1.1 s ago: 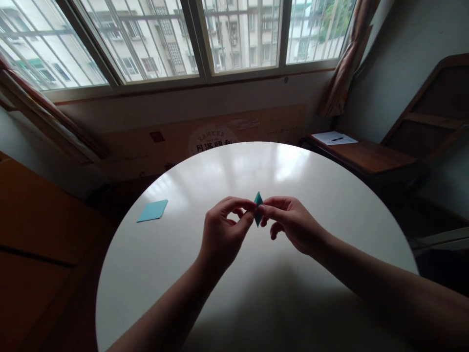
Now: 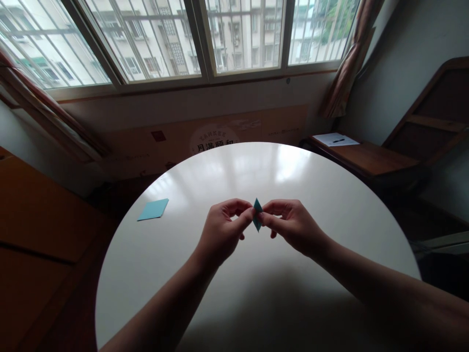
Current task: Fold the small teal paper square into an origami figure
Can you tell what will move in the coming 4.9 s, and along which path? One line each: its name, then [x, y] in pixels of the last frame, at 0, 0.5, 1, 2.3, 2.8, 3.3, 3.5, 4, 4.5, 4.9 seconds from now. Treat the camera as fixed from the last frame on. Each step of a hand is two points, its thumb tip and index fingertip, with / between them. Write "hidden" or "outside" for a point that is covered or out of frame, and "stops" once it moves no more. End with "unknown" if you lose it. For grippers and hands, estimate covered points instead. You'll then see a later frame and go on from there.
folded teal origami paper: [257, 214] [259, 207] [258, 214] [253, 207] [253, 207] [257, 206] [257, 205] [257, 205] [259, 206] [254, 203]
left hand: [259, 209]/[258, 214] [262, 214]/[261, 219] [260, 211]/[258, 217] [257, 210]/[256, 214] [256, 208]/[256, 212] [261, 210]/[258, 215] [261, 209]/[260, 212] [258, 206]/[261, 208] [263, 210]/[264, 210] [257, 208]/[258, 204]
right hand: [255, 220]/[252, 219] [259, 213]/[256, 212] [256, 219]/[255, 219] [257, 213]/[255, 209] [260, 217]/[256, 212] [259, 214]/[258, 209] [260, 215]/[260, 207] [264, 214]/[263, 204] [263, 213]/[269, 205] [257, 216]/[254, 214]

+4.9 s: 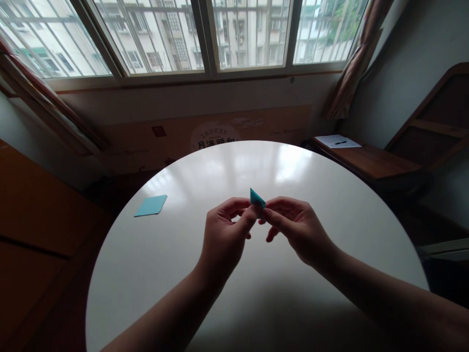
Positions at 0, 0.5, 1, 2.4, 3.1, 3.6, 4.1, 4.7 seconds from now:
folded teal origami paper: [258, 202] [256, 210] [262, 205] [259, 214] [259, 211] [259, 215] [261, 215] [257, 213]
left hand: [261, 207]/[262, 204] [261, 207]/[264, 210] [263, 208]/[264, 208] [263, 217]/[258, 222] [264, 216]/[262, 216] [264, 218]/[262, 222] stops
right hand: [262, 216]/[257, 214] [256, 226]/[252, 218] [264, 213]/[261, 218] [264, 217]/[260, 216] [263, 216]/[260, 215] [262, 219]/[260, 217] [262, 214]/[259, 214] [260, 220]/[256, 215]

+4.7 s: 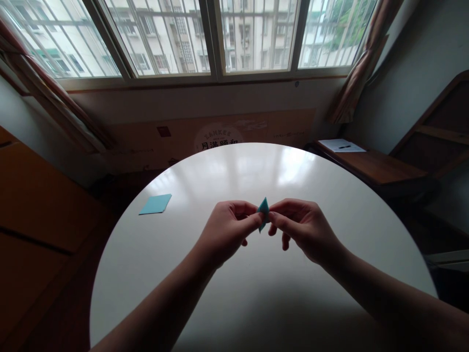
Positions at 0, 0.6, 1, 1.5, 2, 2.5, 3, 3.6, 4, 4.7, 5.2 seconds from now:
folded teal origami paper: [263, 213] [265, 214] [266, 215] [267, 216] [261, 209] [263, 207] [267, 200] [262, 207] [261, 209] [265, 207] [265, 208]
left hand: [270, 217]/[268, 221] [270, 218]/[266, 223] [271, 219]/[268, 224] [271, 217]/[269, 225] [269, 212]/[265, 216] [266, 205]/[259, 209] [272, 210]/[272, 205] [267, 207]/[267, 212] [266, 210]/[267, 215] [268, 212]/[268, 214] [272, 211]/[270, 215]
right hand: [266, 220]/[262, 216] [267, 219]/[265, 217] [266, 223]/[267, 220] [266, 213]/[263, 216] [261, 220]/[262, 221] [263, 217]/[263, 218] [265, 215]/[265, 212] [264, 217]/[266, 204] [268, 211]/[263, 212] [268, 213]/[267, 207] [271, 215]/[268, 209]

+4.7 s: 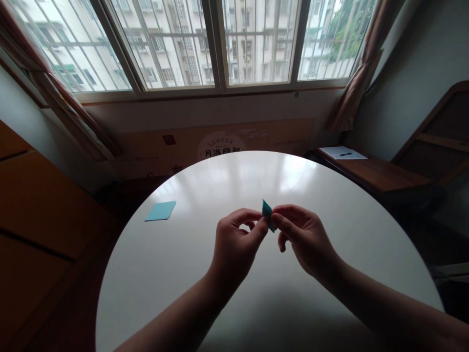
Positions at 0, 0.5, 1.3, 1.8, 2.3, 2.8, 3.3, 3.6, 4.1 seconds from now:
left hand: [271, 220]/[271, 222] [275, 219]/[273, 223] [272, 218]/[279, 219] [274, 219]/[274, 218] [266, 209]/[271, 217] [268, 215]/[266, 223] [266, 209]/[269, 220] [269, 218]/[268, 219] [266, 220]/[264, 221]
right hand: [271, 221]/[270, 215] [274, 223]/[271, 217] [275, 221]/[273, 215] [273, 223]/[272, 217] [271, 222]/[265, 219] [262, 232]/[261, 228] [267, 223]/[262, 226] [264, 229]/[263, 229] [269, 221]/[264, 214]

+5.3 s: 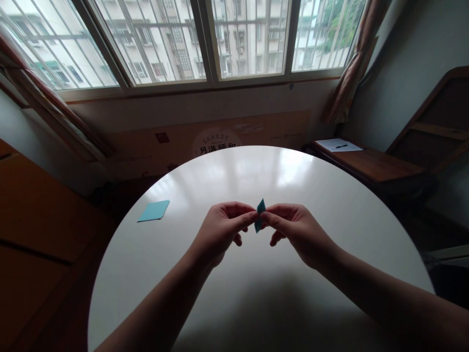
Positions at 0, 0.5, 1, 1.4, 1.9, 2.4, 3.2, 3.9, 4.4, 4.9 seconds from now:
right hand: [261, 217]/[253, 215] [263, 218]/[254, 213] [259, 222]/[254, 214] [258, 222]/[254, 213] [257, 223]/[252, 216] [262, 218]/[261, 213] [258, 223]/[253, 220] [261, 218]/[254, 211] [263, 214]/[260, 211] [263, 219]/[259, 205]

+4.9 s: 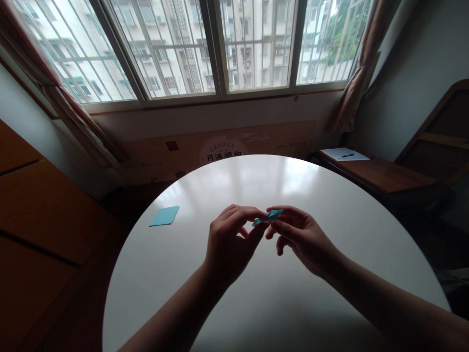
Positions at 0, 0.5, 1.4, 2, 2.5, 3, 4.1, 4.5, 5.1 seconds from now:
left hand: [269, 223]/[268, 220] [267, 223]/[267, 220] [269, 225]/[273, 218] [269, 223]/[270, 221] [273, 219]/[270, 221] [275, 221]/[271, 227] stops
right hand: [272, 226]/[268, 213] [272, 229]/[269, 215] [273, 230]/[272, 215] [272, 230]/[271, 214] [273, 230]/[270, 216] [277, 223]/[270, 216] [272, 228]/[270, 201] [273, 229]/[270, 202] [274, 227]/[269, 208]

